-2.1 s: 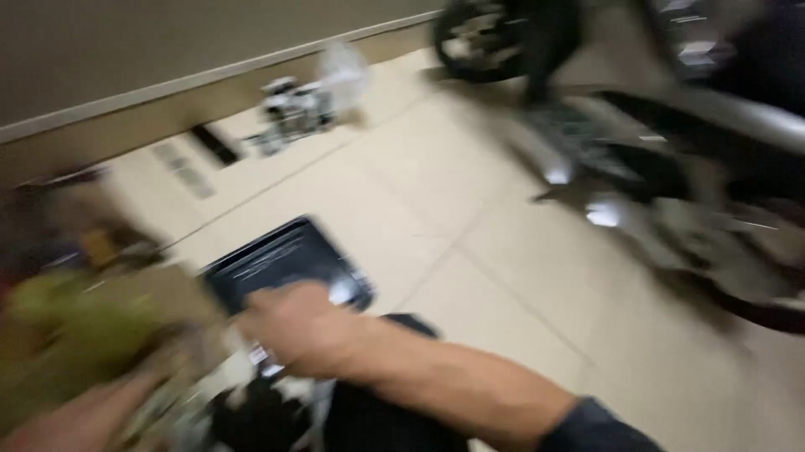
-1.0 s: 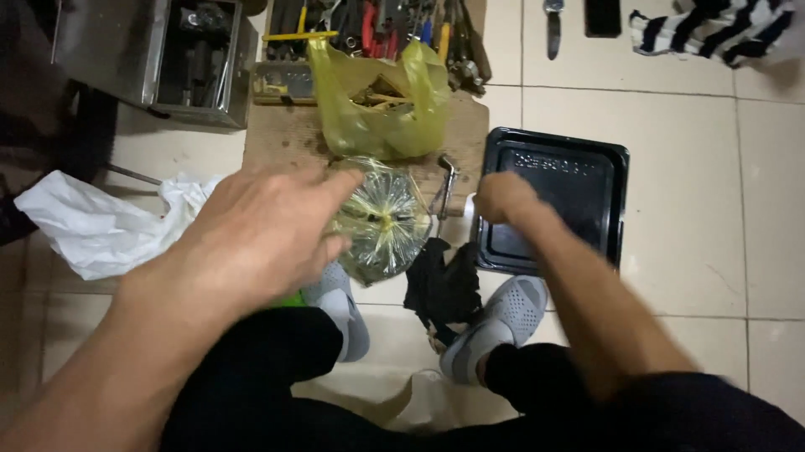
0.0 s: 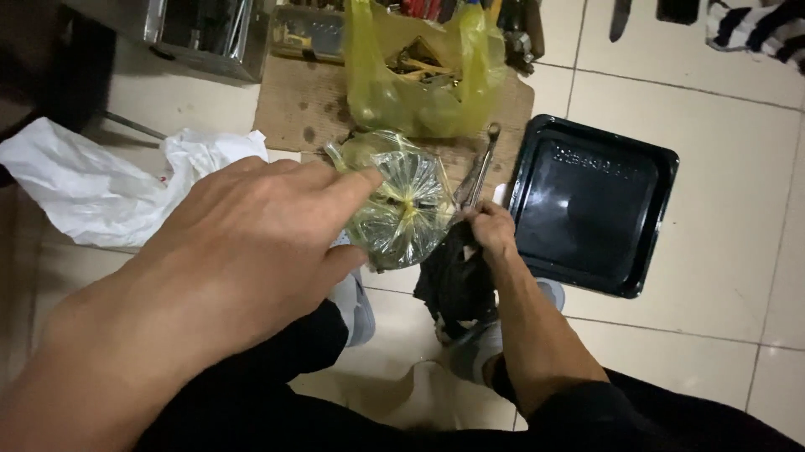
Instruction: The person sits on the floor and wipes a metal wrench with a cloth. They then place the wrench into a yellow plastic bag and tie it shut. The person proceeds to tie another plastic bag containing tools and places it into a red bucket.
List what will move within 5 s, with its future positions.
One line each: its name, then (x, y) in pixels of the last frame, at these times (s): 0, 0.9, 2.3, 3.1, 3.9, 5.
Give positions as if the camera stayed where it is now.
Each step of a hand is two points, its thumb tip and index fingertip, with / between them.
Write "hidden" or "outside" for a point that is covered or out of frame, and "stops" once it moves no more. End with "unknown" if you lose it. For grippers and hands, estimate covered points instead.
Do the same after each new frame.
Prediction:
long metal ring wrench: (481, 173) (436, 180) (496, 196) (500, 191) (517, 226) (652, 310)
black rag: (454, 279) (454, 279) (489, 259) (540, 284) hidden hidden
beige and black striped rag: (450, 331) (450, 331) (450, 331) (450, 331) (450, 331) (658, 258)
left hand: (347, 253)/(353, 204) (459, 265)/(451, 261) (526, 237)/(537, 214) (523, 238)/(540, 207) (545, 259)/(567, 245) (612, 365)/(574, 338)
right hand: (466, 212)/(474, 221) (406, 278)/(404, 264) (479, 263)/(511, 252) (562, 244)/(565, 242) (469, 291)/(502, 279) (701, 200)/(675, 180)

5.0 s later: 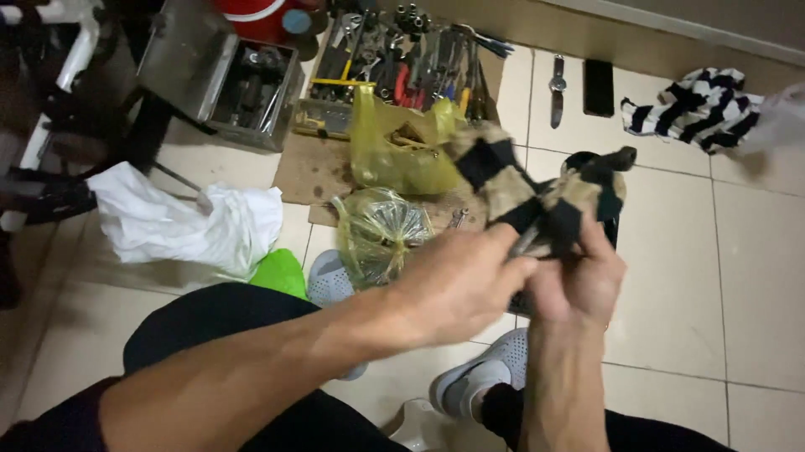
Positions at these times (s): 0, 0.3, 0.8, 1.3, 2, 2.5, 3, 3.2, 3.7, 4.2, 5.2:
long metal ring wrench: (543, 226) (540, 207) (563, 211) (563, 230) (542, 247) (538, 252) hidden hidden hidden hidden hidden
beige and black striped rag: (541, 195) (532, 216) (549, 219) (642, 229) (579, 265) (592, 236) (543, 231) (521, 254) (501, 268) (497, 271) (506, 301)
left hand: (532, 271)/(515, 273) (521, 253)/(501, 254) (547, 266)/(523, 277) (514, 288)/(505, 281) (507, 299)/(486, 310) (511, 287)/(506, 289) (566, 245)/(547, 176) (563, 235)/(552, 218) (544, 230)/(539, 217) (529, 260)/(508, 222) (502, 220)/(514, 228)
right hand: (588, 192)/(571, 181) (580, 217)/(556, 203) (598, 204)/(578, 198) (641, 199)/(671, 195) (610, 204)/(578, 189) (601, 214)/(606, 215) (546, 262)/(545, 253) (522, 267)/(539, 194) (486, 272)/(494, 230) (488, 278)/(490, 261) (497, 288)/(485, 316)

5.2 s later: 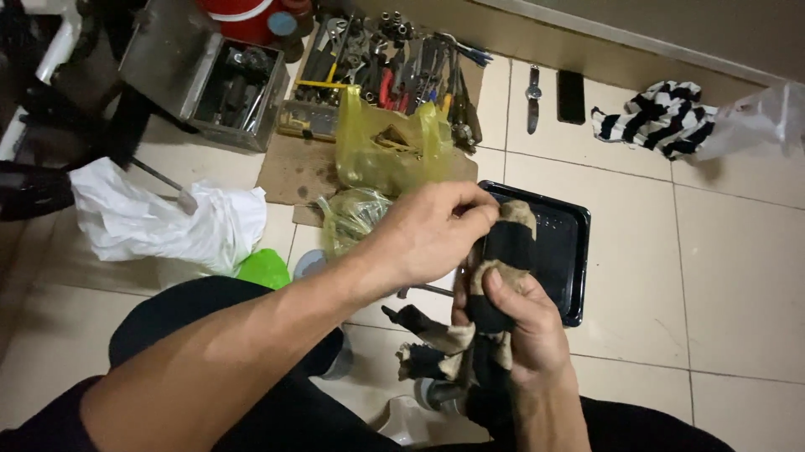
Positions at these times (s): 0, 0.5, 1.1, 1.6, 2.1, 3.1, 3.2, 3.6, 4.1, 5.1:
long metal ring wrench: hidden hidden hidden hidden hidden hidden hidden hidden (423, 231) (422, 193)
beige and black striped rag: (496, 282) (495, 280) (492, 279) (487, 259) (476, 265) (543, 257) (579, 257) (482, 287) (438, 308) (498, 267)
left hand: (490, 210)/(500, 220) (503, 223)/(508, 215) (498, 242)/(522, 211) (485, 204)/(485, 181) (491, 230)/(492, 198) (509, 260)/(515, 200) (501, 263)/(518, 210) (537, 215)/(534, 196) (474, 127)/(466, 116) (408, 46)/(415, 48)
right hand: (485, 275)/(474, 302) (486, 261)/(475, 278) (487, 268)/(458, 295) (475, 285)/(487, 234) (475, 277)/(497, 232) (582, 265)/(591, 251) (618, 255)/(622, 241) (503, 322)/(474, 267) (441, 312)/(431, 279) (484, 288)/(494, 317)

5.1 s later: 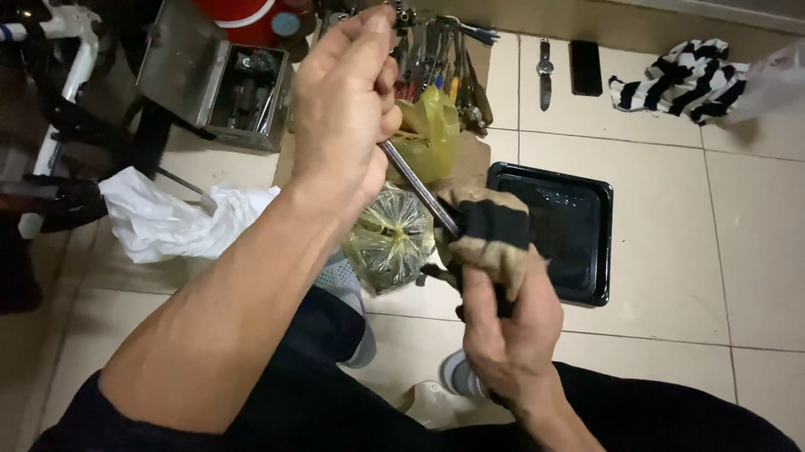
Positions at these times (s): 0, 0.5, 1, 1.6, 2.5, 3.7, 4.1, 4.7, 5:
long metal ring wrench: (410, 177) (402, 174) (362, 161) (548, 90) (355, 31) hidden hidden hidden hidden
beige and black striped rag: (488, 245) (465, 295) (462, 251) (571, 226) (489, 228) (473, 236) (483, 233) (480, 224) (477, 225)
yellow plastic bag with handles: (425, 138) (425, 138) (425, 138) (425, 138) (425, 138) (425, 138) (398, 144) (323, 121) (289, 133)
left hand: (381, 30)/(389, 32) outside outside/(255, 3) (563, 166)/(575, 149) (356, 67)/(357, 67) (442, 133)/(417, 122) (383, 147)/(379, 158) (305, 124)/(310, 125) (276, 128)/(275, 121)
right hand: (475, 266)/(486, 294) (483, 295)/(484, 258) (450, 281)/(467, 252) (547, 274)/(569, 273) (497, 243)/(492, 235) (480, 244)/(483, 243) (492, 244)/(495, 242) (487, 235)/(481, 244) (483, 236)/(478, 246)

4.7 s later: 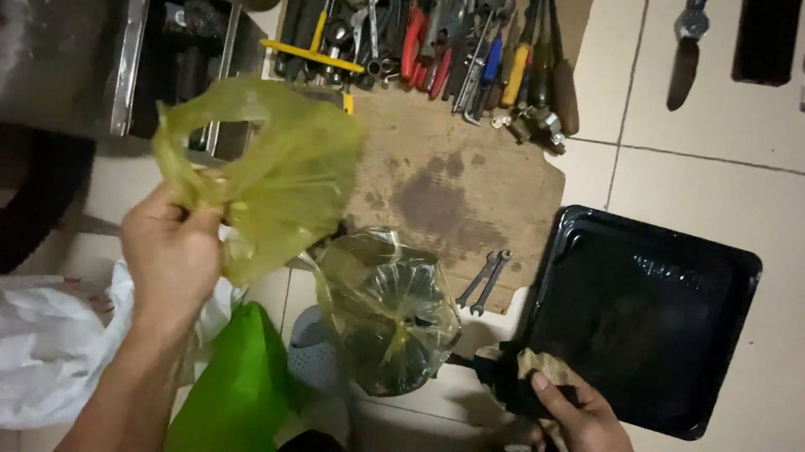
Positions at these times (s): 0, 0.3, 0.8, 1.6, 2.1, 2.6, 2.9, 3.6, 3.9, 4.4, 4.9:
beige and black striped rag: (526, 379) (520, 382) (520, 363) (427, 372) stops
yellow plastic bag with handles: (270, 169) (213, 192) (230, 197) (248, 193) (248, 193) (248, 193) (242, 190) (246, 201) (237, 207) (269, 213) (251, 227)
knotted translucent bag of dark parts: (390, 314) (390, 314) (390, 314) (395, 309) (383, 289) (372, 248) stops
left hand: (224, 196)/(233, 198) (175, 201)/(172, 189) (175, 228)/(155, 220) (387, 285)/(389, 284) (377, 279)/(380, 276) (336, 286)/(308, 252) (281, 279)/(250, 262) (222, 283)/(208, 279) (212, 282)/(215, 278) (165, 258)/(177, 237) (187, 218)/(217, 215)
right hand: (534, 373)/(522, 374) (528, 372)/(517, 380) (516, 372)/(526, 353) (413, 346)/(417, 334) (418, 317)/(415, 316) (412, 304)/(415, 272) (271, 290)/(265, 215) (252, 191)/(249, 193) (206, 184)/(194, 177) (303, 135)/(299, 162) (200, 291)/(199, 290)

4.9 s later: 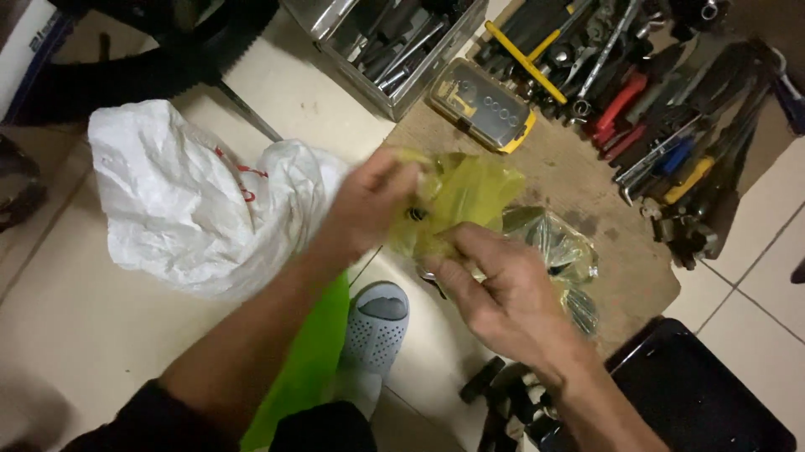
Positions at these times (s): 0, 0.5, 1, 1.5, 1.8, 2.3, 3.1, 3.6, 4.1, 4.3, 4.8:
yellow plastic bag with handles: (455, 203) (460, 193) (443, 194) (440, 198) (449, 193) (452, 191) (428, 194) stops
left hand: (415, 167)/(429, 176) (419, 236)/(425, 184) (445, 195)/(460, 214) (444, 178)/(458, 163) (458, 180)/(456, 169) (446, 223)/(447, 196) (431, 203)/(426, 179) (422, 201)/(427, 187) (424, 209)/(424, 186) (427, 218)/(430, 202) (419, 220)/(431, 210)
right hand: (441, 254)/(427, 249) (438, 239)/(421, 236) (409, 240)/(398, 221) (456, 198)/(462, 192) (462, 186)/(470, 192) (448, 245)/(455, 176) (430, 214)/(438, 211) (438, 189)/(428, 196) (442, 190)/(441, 188) (454, 185)/(454, 181) (430, 193)/(439, 199)

